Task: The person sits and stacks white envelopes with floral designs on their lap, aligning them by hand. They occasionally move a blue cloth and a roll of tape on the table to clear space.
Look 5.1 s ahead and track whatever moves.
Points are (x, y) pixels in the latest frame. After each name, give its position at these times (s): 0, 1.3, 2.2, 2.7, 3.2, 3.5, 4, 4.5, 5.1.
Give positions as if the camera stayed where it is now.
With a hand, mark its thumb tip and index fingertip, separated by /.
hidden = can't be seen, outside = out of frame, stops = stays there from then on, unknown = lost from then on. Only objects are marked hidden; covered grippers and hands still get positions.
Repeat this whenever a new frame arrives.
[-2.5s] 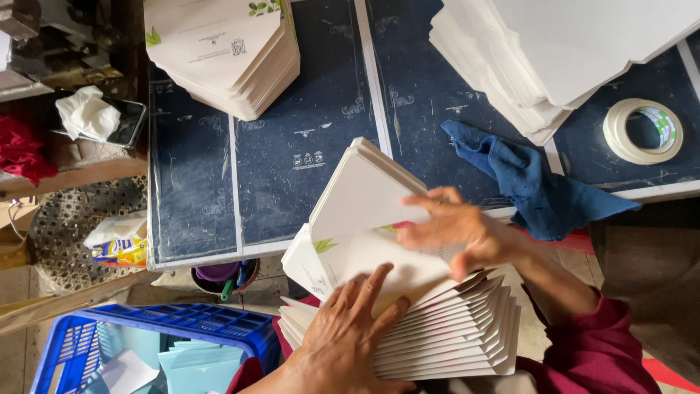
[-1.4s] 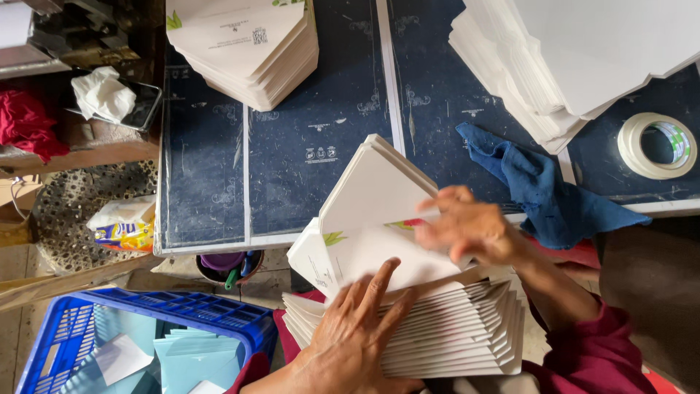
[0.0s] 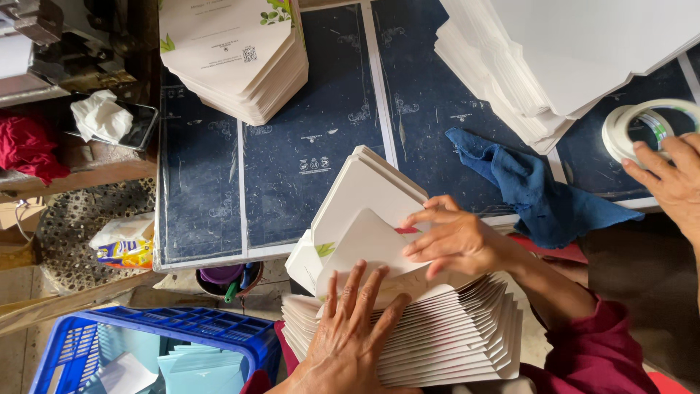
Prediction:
blue cloth: (534, 193) (567, 151) (506, 182) stops
left hand: (420, 393)/(407, 295) (422, 386)/(408, 279) (418, 386)/(399, 295) (421, 382)/(416, 298) (425, 389)/(412, 312) stops
right hand: (427, 280)/(411, 262) (592, 156)/(602, 127) (412, 256)/(396, 234) (430, 279)/(402, 261) (436, 256)/(414, 228) (423, 282)/(402, 262) (433, 254)/(408, 229) (399, 237)/(386, 201) (405, 244)/(394, 244)

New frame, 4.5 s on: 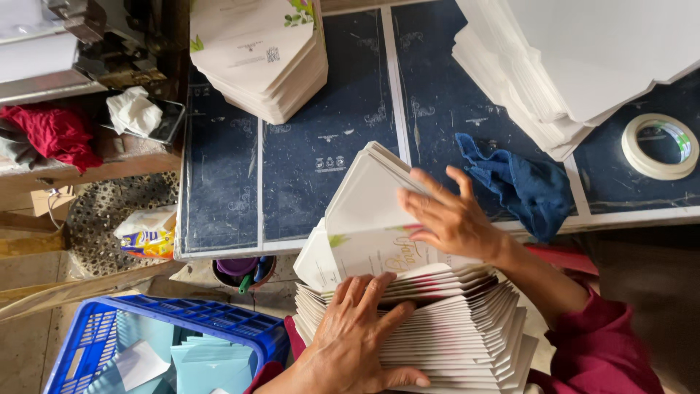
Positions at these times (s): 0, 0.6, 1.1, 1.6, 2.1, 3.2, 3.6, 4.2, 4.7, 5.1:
left hand: (429, 384)/(414, 306) (428, 387)/(418, 306) (372, 314)/(405, 216) (216, 193)/(261, 141) (266, 189)/(322, 153) (417, 355)/(419, 299) (416, 351)/(412, 292) (423, 350)/(402, 289) (421, 353)/(404, 283) (423, 353)/(408, 282)
right hand: (411, 237)/(400, 200) (417, 244)/(406, 242) (465, 277)/(396, 249) (454, 267)/(398, 241) (443, 292)/(403, 261) (408, 239)/(410, 238) (414, 255)/(403, 241) (407, 227)/(400, 213) (415, 250)/(404, 233) (423, 269)/(404, 249)

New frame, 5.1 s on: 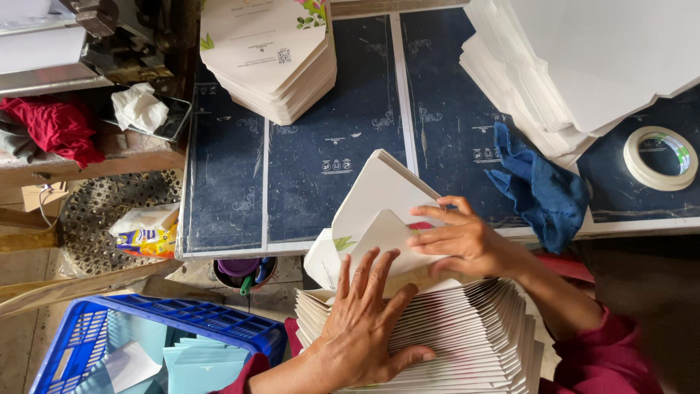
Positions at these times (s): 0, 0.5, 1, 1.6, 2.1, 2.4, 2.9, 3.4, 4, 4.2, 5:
blue cloth: (540, 189) (540, 189) (540, 189) (540, 189) (540, 189) (540, 189) (540, 189) (540, 189) (540, 189) (540, 189) (519, 192)
left hand: (434, 355)/(418, 285) (435, 355)/(422, 269) (436, 350)/(418, 272) (434, 350)/(422, 290) (436, 347)/(420, 270) (435, 344)/(416, 257) (435, 349)/(404, 289) (430, 346)/(409, 270) (438, 343)/(414, 265) (433, 341)/(413, 261) (438, 336)/(407, 265)
right hand: (430, 272)/(412, 252) (442, 266)/(421, 258) (471, 213)/(464, 188) (424, 243)/(416, 187) (421, 225)/(414, 217) (418, 227)/(406, 200) (414, 226)/(409, 223) (427, 257)/(417, 238) (417, 230)/(405, 194) (427, 261)/(413, 247) (525, 200)/(534, 196)

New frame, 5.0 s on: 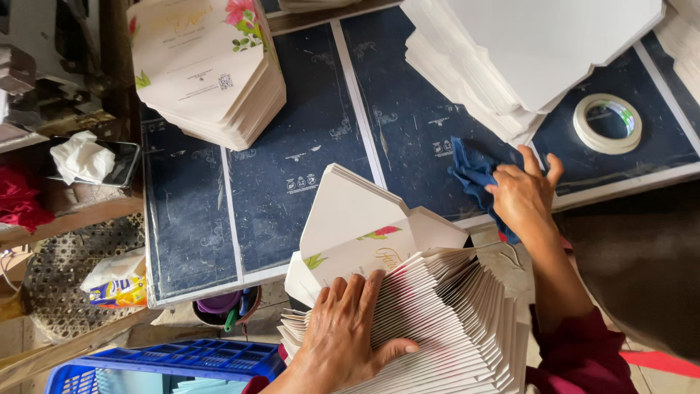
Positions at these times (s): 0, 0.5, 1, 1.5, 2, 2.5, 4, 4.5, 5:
blue cloth: (481, 181) (500, 190) (500, 190) (470, 186) (520, 178) (520, 178) (503, 169) (506, 181) (506, 181)
left hand: (419, 346)/(381, 276) (421, 357)/(384, 291) (422, 363)/(393, 299) (417, 359)/(390, 284) (419, 339)/(411, 278) (416, 354)/(409, 273) (421, 336)/(389, 264) (416, 348)/(392, 293) (413, 351)/(386, 276)
right hand: (490, 186)/(497, 181) (385, 241)/(368, 212) (405, 235)/(380, 188) (459, 193)/(460, 166) (428, 213)/(421, 174) (401, 236)/(381, 204) (518, 179)/(512, 177) (406, 237)/(393, 193) (397, 227)/(391, 220)

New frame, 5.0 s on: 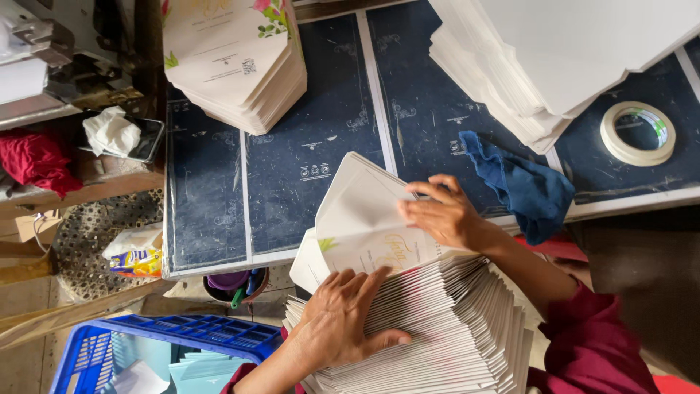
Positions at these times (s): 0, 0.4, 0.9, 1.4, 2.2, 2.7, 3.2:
right hand: (405, 222)/(400, 214) (404, 223)/(399, 223) (417, 247)/(402, 238) (426, 232)/(402, 217) (418, 253)/(402, 241) (418, 236)/(409, 236) (426, 238)/(420, 237)

